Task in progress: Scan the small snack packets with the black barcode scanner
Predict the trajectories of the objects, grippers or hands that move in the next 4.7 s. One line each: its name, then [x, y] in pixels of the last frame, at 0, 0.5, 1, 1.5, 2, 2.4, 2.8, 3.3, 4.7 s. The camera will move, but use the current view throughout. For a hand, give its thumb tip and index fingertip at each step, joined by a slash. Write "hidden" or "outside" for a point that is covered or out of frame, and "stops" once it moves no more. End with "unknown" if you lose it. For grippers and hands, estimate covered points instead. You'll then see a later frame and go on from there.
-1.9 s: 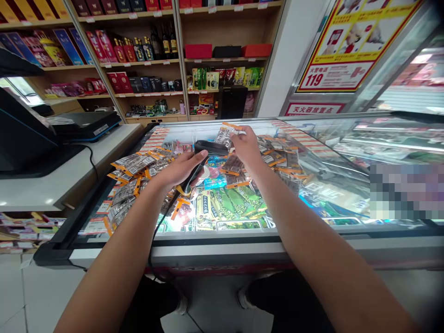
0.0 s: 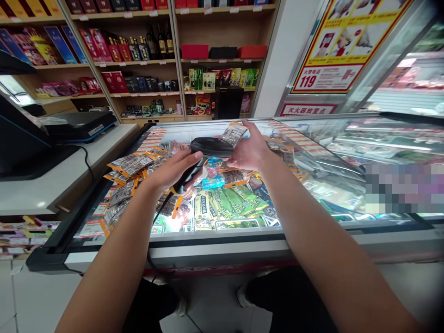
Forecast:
black barcode scanner: [199, 158] [198, 159] [192, 150] [173, 138] [170, 135] [182, 144] [200, 159] [200, 152] [174, 134]
orange-edged snack packet: hidden hidden hidden hidden [178, 199] [211, 146] [232, 130] [238, 126] hidden
left hand: [205, 153]/[196, 174] [206, 153]/[197, 170] [198, 140]/[194, 159] [171, 120]/[180, 138] [167, 118]/[180, 131] [185, 129]/[189, 150] [211, 154]/[200, 168] [208, 150]/[200, 162] [173, 120]/[184, 135]
right hand: [239, 117]/[217, 142] [240, 118]/[216, 143] [232, 126]/[232, 135] [189, 170]/[192, 166] [175, 200]/[178, 194] [205, 150]/[208, 150] [226, 137]/[229, 135] [237, 132]/[239, 134] [200, 165]/[203, 152]

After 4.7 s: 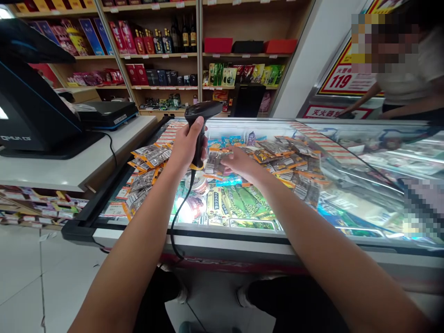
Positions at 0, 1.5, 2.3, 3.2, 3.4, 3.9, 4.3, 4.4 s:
black barcode scanner: [199, 128] [187, 122] [166, 133] [186, 146] [178, 143] [169, 136] [171, 137] [171, 139]
orange-edged snack packet: hidden hidden [190, 163] [220, 133] [224, 146] hidden hidden hidden
left hand: [201, 113]/[208, 129] [195, 117]/[189, 133] [162, 115]/[174, 134] [185, 129]/[192, 152] [176, 123]/[185, 145] [163, 118]/[173, 139] [168, 120]/[176, 140] [169, 121]/[177, 141]
right hand: [218, 162]/[221, 148] [238, 155]/[242, 139] [188, 173]/[191, 165] [216, 140]/[220, 137] [220, 152]/[229, 140] [187, 161]/[187, 145] [192, 166]/[200, 163] [195, 159]/[205, 158]

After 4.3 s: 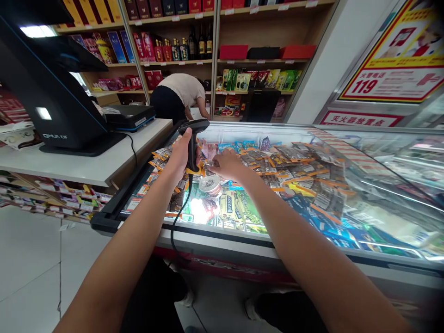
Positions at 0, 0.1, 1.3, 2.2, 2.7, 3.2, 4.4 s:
black barcode scanner: [192, 140] [192, 141] [202, 149] [190, 142] [193, 143] [208, 154] [187, 139]
orange-edged snack packet: [208, 167] [214, 162] [235, 139] hidden hidden hidden hidden
orange-edged snack packet: hidden hidden hidden [203, 164] [225, 149] [238, 136] hidden
left hand: [191, 123]/[197, 143] [192, 124]/[198, 143] [203, 130]/[208, 151] [188, 124]/[194, 143] [190, 124]/[198, 143] [213, 135]/[212, 158] [181, 120]/[191, 139]
right hand: [208, 168]/[215, 166] [211, 162]/[220, 161] [236, 138]/[245, 144] [205, 167]/[202, 152] [223, 158]/[229, 154] [237, 142]/[234, 139] [189, 177]/[191, 172]

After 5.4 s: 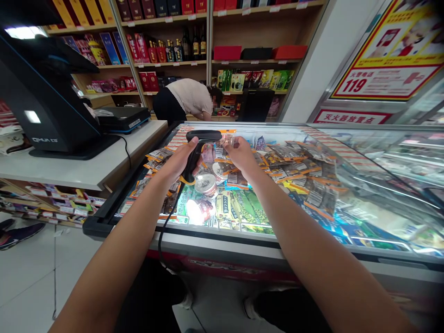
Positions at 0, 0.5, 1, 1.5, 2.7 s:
black barcode scanner: [196, 150] [185, 142] [182, 140] [192, 147] [208, 162]
orange-edged snack packet: [226, 142] [247, 149] hidden hidden hidden
orange-edged snack packet: hidden hidden [195, 166] [221, 149] [241, 139]
left hand: [199, 135]/[200, 157] [184, 121]/[191, 143] [179, 121]/[188, 141] [195, 128]/[199, 149] [214, 152]/[207, 174]
right hand: [224, 143]/[229, 146] [245, 149]/[254, 139] [189, 169]/[197, 156] [228, 134]/[225, 130] [245, 129]/[244, 122]

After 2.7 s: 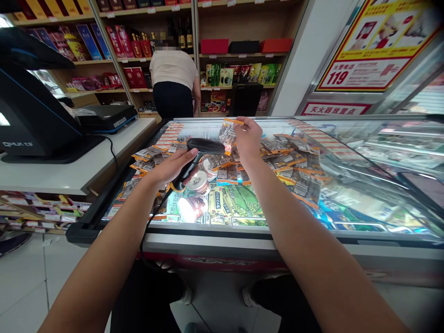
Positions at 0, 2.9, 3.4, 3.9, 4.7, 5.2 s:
black barcode scanner: [195, 158] [133, 202] [168, 178] [208, 149] [210, 160] [181, 139]
orange-edged snack packet: hidden [143, 155] [208, 128] [246, 134] [256, 128] [246, 138]
left hand: [200, 148]/[195, 171] [115, 198]/[135, 192] unknown
right hand: [233, 123]/[231, 116] [139, 167]/[145, 147] [199, 125]/[202, 118] [247, 112]/[229, 118] [265, 107]/[245, 115] [237, 137]/[234, 136]

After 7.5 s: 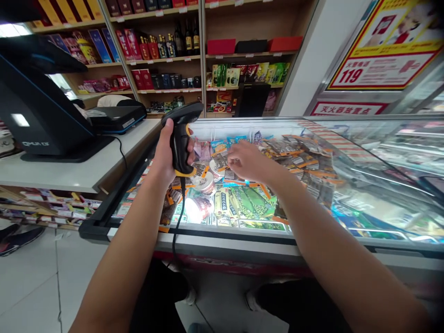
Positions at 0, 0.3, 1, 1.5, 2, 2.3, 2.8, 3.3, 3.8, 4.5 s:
black barcode scanner: [180, 136] [174, 135] [191, 145] [209, 158] [189, 141] [174, 131] [178, 134] [211, 160] [208, 158] [167, 130]
orange-edged snack packet: [268, 179] [262, 195] [262, 195] [262, 195] [262, 195] [262, 195] [262, 195] [262, 195] [262, 195] hidden
orange-edged snack packet: hidden [199, 179] [235, 160] [247, 159] [261, 176] hidden hidden hidden hidden hidden
orange-edged snack packet: hidden hidden hidden hidden hidden [199, 178] [212, 172] [255, 160] [258, 163] hidden
left hand: [168, 113]/[191, 132] [161, 115]/[181, 133] [188, 122]/[202, 143] [213, 142]/[217, 163] [180, 116]/[201, 139] [156, 112]/[185, 129] [162, 113]/[190, 131] [214, 144]/[219, 166] [210, 141]/[214, 167] [147, 111]/[178, 126]
right hand: [225, 164]/[229, 170] [195, 176]/[192, 168] [241, 147]/[239, 149] [253, 143]/[255, 148] [255, 163]/[252, 167] [210, 178]/[199, 171] [220, 160]/[213, 165] [244, 142]/[256, 148] [249, 149]/[252, 154] [188, 194]/[178, 191]

